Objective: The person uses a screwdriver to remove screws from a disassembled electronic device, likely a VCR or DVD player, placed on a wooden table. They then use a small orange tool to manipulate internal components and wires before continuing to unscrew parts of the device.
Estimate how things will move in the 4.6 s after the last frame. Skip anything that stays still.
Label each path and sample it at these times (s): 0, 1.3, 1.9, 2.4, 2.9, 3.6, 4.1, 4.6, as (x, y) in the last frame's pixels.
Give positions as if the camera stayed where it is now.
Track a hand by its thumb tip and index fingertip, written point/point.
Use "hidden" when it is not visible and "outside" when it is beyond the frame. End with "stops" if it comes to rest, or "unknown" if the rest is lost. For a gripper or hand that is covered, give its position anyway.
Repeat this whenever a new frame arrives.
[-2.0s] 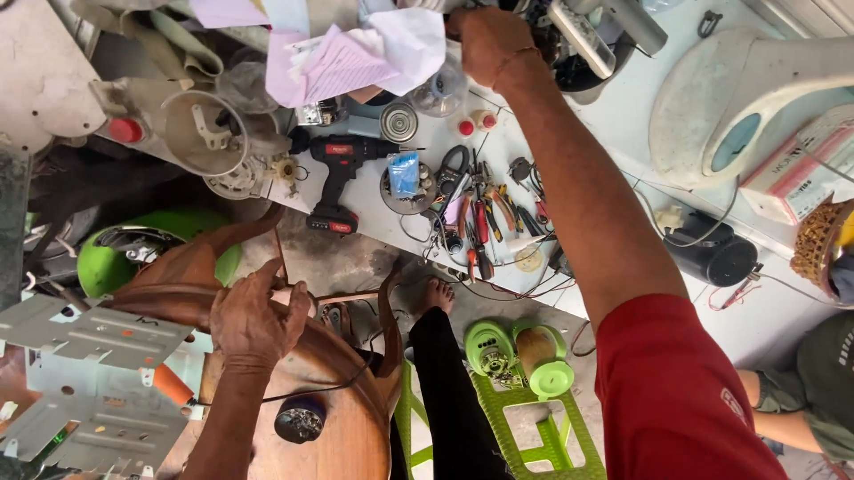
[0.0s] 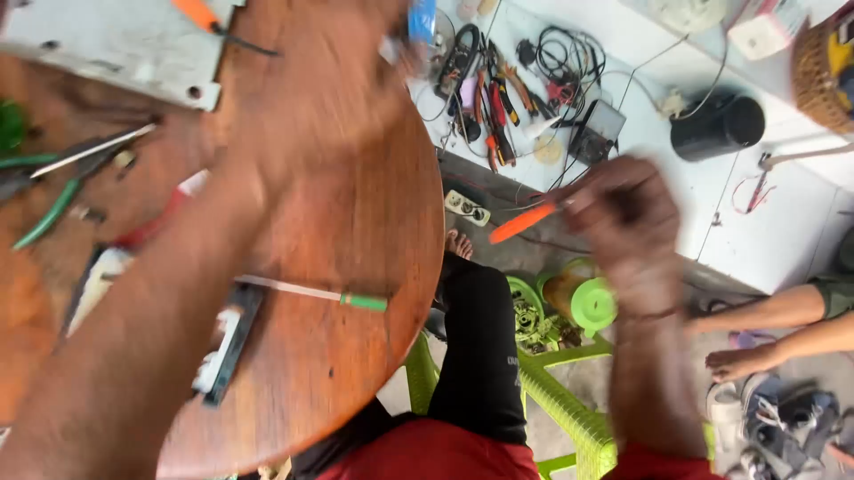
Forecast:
small orange screwdriver: (524, 221) hidden hidden hidden hidden hidden (252, 470) (196, 390)
right hand: (570, 188)/(595, 186) outside outside outside outside outside (289, 467)/(295, 440) (203, 399)/(202, 384)

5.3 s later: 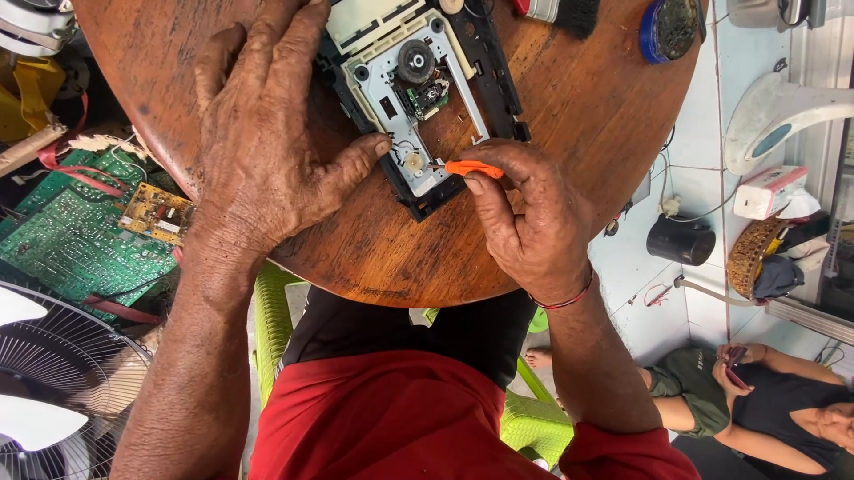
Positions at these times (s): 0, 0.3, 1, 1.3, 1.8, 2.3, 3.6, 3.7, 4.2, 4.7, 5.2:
small orange screwdriver: (471, 168) (469, 163) (459, 169) (444, 163) hidden hidden hidden (443, 164) (456, 166) (455, 176) hidden
DVD drive mechanism: (422, 96) (422, 96) (422, 96) (422, 96) (422, 96) (422, 96) (422, 96) (422, 96) (412, 82) (420, 75) (426, 75)
left hand: (387, 137)/(320, 3) (390, 139)/(318, 4) (389, 138)/outside (389, 137)/outside (388, 139)/outside (387, 146)/(325, 10) (440, 167)/(420, 171) (448, 171)/(424, 170) (445, 167)/(434, 156) (430, 166)/(432, 160) (433, 177)/(441, 138)
right hand: (476, 176)/(485, 155) (476, 170)/(481, 150) (467, 181)/(465, 156) (442, 173)/(464, 167) (483, 177)/(455, 183) (466, 177)/(452, 182) (468, 172)/(454, 177) (445, 171)/(459, 166) (466, 181)/(496, 185) (499, 199)/(479, 166) (474, 166)/(486, 183)

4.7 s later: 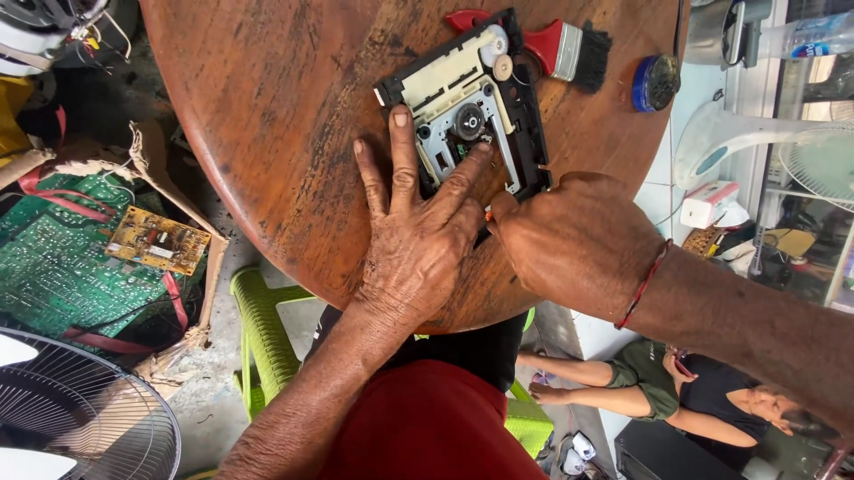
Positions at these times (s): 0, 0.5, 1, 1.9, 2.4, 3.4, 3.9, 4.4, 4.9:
small orange screwdriver: (488, 215) hidden hidden (483, 206) hidden hidden hidden (572, 242) (481, 365)
DVD drive mechanism: (464, 128) (468, 127) (468, 135) (468, 135) (468, 135) (468, 135) (468, 135) (468, 135) (458, 177)
left hand: (480, 213)/(476, 204) (482, 222)/(486, 186) (465, 212)/(485, 172) (496, 222)/(477, 201) (497, 222)/(482, 198) (426, 225)/(444, 180) (429, 214)/(435, 179) (451, 181)/(419, 144) (386, 177)/(366, 130)
right hand: (530, 236)/(510, 206) (510, 208)/(522, 224) (525, 222)/(528, 219) (501, 227)/(507, 204) (483, 218)/(509, 210) (489, 221)/(499, 208) (493, 216)/(486, 213) (607, 277)/(588, 261) (514, 387)/(496, 375)

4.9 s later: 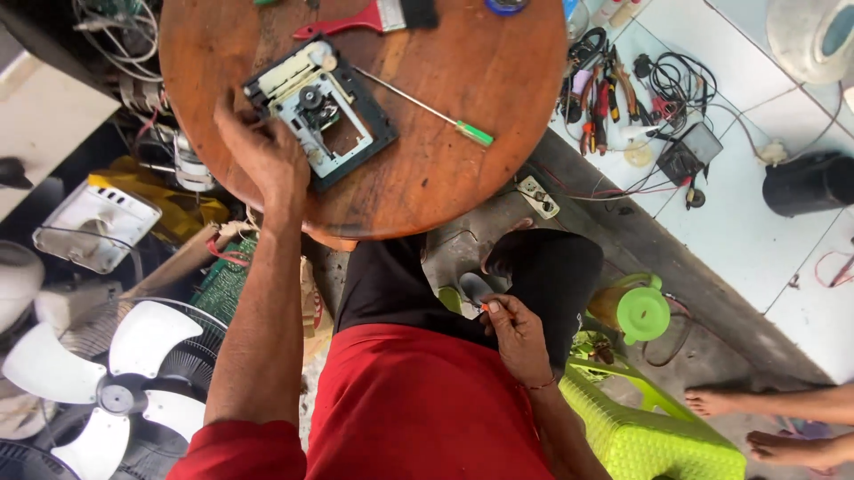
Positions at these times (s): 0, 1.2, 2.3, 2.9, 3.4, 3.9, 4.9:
small orange screwdriver: (486, 308) (474, 316) hidden hidden (431, 58) stops
long green-handled screwdriver: (424, 105) (424, 105) (424, 105) (424, 105) (420, 104) (422, 121) (541, 88)
DVD drive mechanism: (320, 112) (339, 121) (341, 125) (326, 123) (315, 121) (304, 128) (390, 139)
left hand: (267, 123)/(228, 93) (306, 144)/(270, 118) (311, 143)/(307, 137) (292, 151)/(264, 109) (277, 145)/(240, 122) (262, 148)/(224, 123) (337, 161)/(291, 114)
right hand: (492, 305)/(480, 301) (476, 318)/(468, 303) (505, 278)/(499, 262) (477, 145)/(467, 121) (455, 138)/(461, 118) (467, 185)/(466, 182) (477, 200)/(486, 195)

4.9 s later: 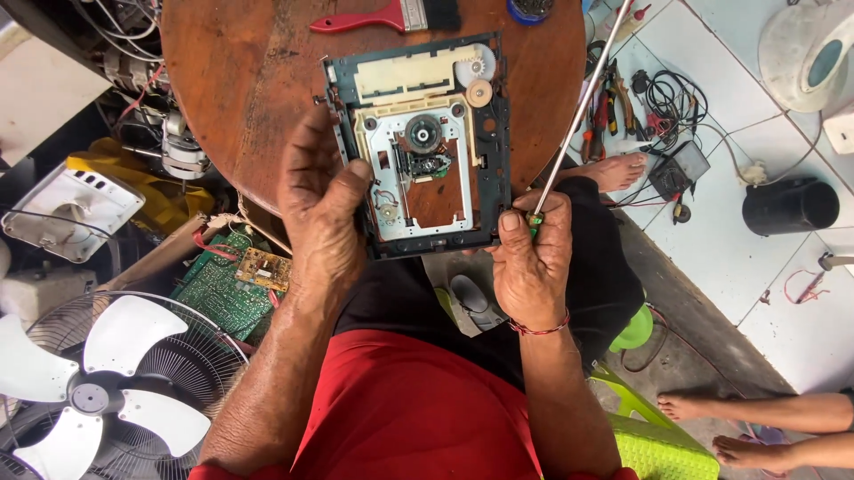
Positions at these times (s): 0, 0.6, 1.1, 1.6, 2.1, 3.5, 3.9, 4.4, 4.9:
long green-handled screwdriver: (582, 107) (587, 118) (595, 125) (593, 126) (594, 124) (584, 125) (585, 123) (575, 101) (571, 88)
DVD drive mechanism: (420, 147) (427, 165) (428, 171) (428, 174) (429, 175) (426, 187) (433, 182) (441, 178) (429, 157)
left hand: (367, 167)/(318, 114) (407, 172)/(354, 128) (415, 180)/(353, 134) (413, 186)/(360, 146) (407, 187)/(361, 150) (408, 182)/(356, 146) (384, 199)/(359, 159) (388, 199)/(358, 145) (379, 170)/(351, 129)
right hand: (508, 215)/(516, 210) (518, 238)/(523, 235) (516, 241)/(520, 239) (523, 245)/(525, 242) (526, 237)/(528, 233) (517, 251)/(518, 246) (521, 247)/(524, 234) (519, 226)/(518, 212) (512, 198)/(507, 188)

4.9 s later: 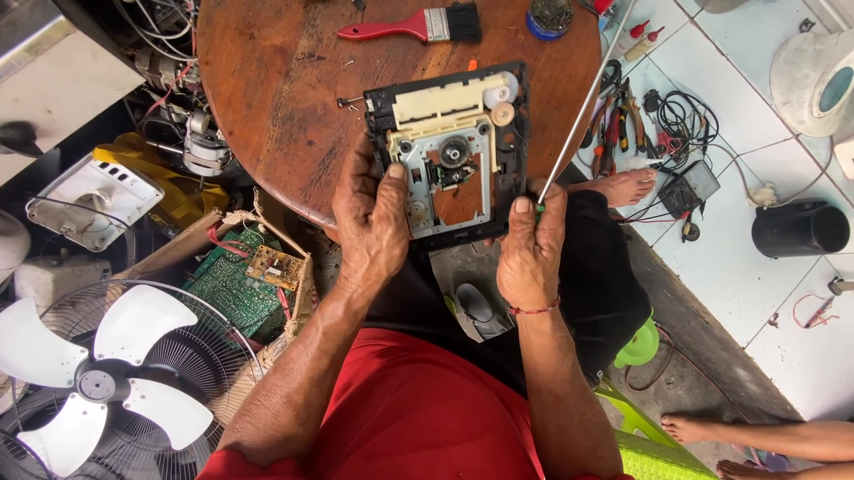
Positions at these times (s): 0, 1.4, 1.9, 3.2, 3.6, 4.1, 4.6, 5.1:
long green-handled screwdriver: (588, 99) (480, 83) (474, 97) (482, 80) (487, 67) (485, 74) (485, 74) (497, 75)
DVD drive mechanism: (448, 159) (390, 135) (388, 127) (390, 126) (393, 133) (398, 147) (399, 151) (401, 142)
left hand: (401, 169)/(375, 128) (350, 127)/(343, 122) (353, 135)/(334, 126) (367, 146)/(351, 121) (351, 134)/(347, 148) (341, 136)/(340, 100) (358, 146)/(351, 108) (344, 109)/(363, 119)
right hand: (527, 202)/(522, 193) (465, 147)/(459, 141) (459, 138)/(456, 135) (466, 149)/(460, 140) (466, 156)/(464, 140) (474, 163)/(468, 149) (473, 158)/(471, 150) (477, 158)/(475, 145)

